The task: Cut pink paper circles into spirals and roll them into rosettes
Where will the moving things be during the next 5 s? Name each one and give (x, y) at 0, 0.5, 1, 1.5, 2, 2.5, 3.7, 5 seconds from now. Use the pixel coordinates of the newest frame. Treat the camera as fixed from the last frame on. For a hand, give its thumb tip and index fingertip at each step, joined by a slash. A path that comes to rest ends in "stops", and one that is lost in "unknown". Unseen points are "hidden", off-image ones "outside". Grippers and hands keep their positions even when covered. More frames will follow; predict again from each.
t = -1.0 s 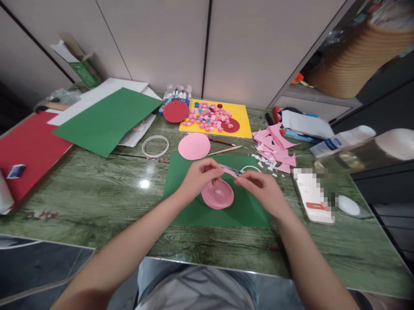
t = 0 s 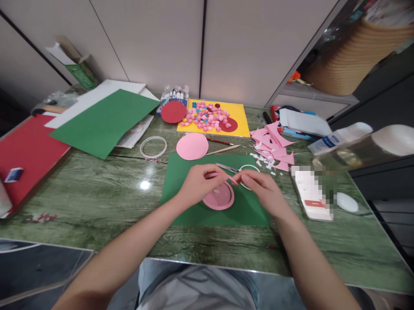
right hand: (240, 177)/(233, 185) (230, 187)/(235, 183) (233, 179)/(233, 178) (234, 177)/(232, 177) (235, 178)/(231, 177) stops

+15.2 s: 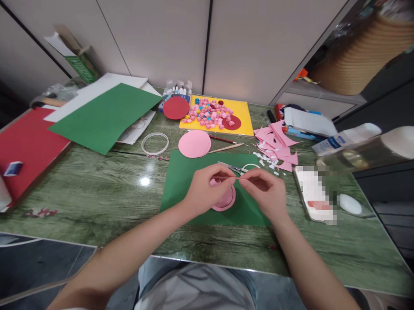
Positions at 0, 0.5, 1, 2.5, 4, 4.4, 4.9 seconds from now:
pink paper spiral: (223, 196) (222, 196) (223, 197) (226, 192) (225, 187) (223, 196) (223, 191)
left hand: (235, 180)/(235, 180) (235, 180)/(236, 182) (237, 181)/(239, 184) (237, 183)/(239, 180) (244, 198)/(244, 197) (239, 195)/(239, 197) (231, 176)/(233, 169)
right hand: (239, 180)/(241, 181) (239, 181)/(242, 183) (239, 183)/(245, 186) (238, 179)/(243, 181) (232, 192)/(248, 195) (226, 191)/(244, 194) (230, 185)/(242, 187)

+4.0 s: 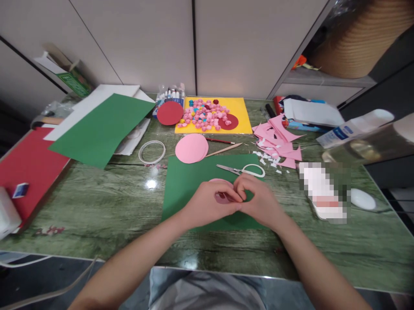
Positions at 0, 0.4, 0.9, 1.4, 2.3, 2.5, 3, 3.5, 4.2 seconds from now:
pink paper spiral: (223, 195) (221, 204) (221, 200) stops
left hand: (243, 207)/(243, 206) (237, 203)/(237, 204) (228, 183)/(230, 175) (230, 184)/(232, 175) (228, 191)/(229, 174) (231, 190)/(229, 175) (234, 193)/(232, 180) (233, 193)/(232, 183) (233, 186)/(227, 175)
right hand: (231, 199)/(247, 202) (225, 198)/(243, 202) (228, 192)/(241, 195) (232, 185)/(232, 182) (241, 184)/(230, 179) (240, 183)/(232, 180) (234, 187)/(236, 190) (232, 189)/(233, 193) (235, 184)/(226, 180)

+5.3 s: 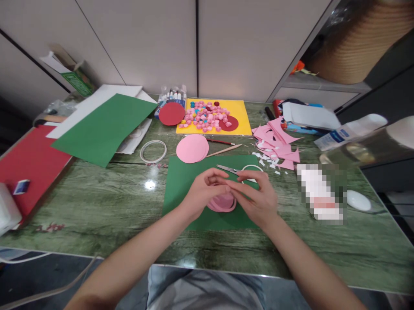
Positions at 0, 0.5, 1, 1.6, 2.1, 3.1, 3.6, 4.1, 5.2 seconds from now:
left hand: (232, 188)/(228, 178) (234, 188)/(228, 176) (237, 193)/(233, 180) (239, 200)/(237, 185) (239, 200)/(237, 185) (241, 201)/(237, 187) (235, 191)/(230, 180) (234, 191)/(229, 179) (237, 195)/(233, 182)
right hand: (234, 186)/(226, 182) (235, 183)/(223, 179) (234, 186)/(234, 189) (234, 190)/(237, 196) (234, 189)/(236, 196) (235, 189)/(238, 196) (233, 188)/(232, 187) (236, 188)/(229, 185) (235, 189)/(235, 192)

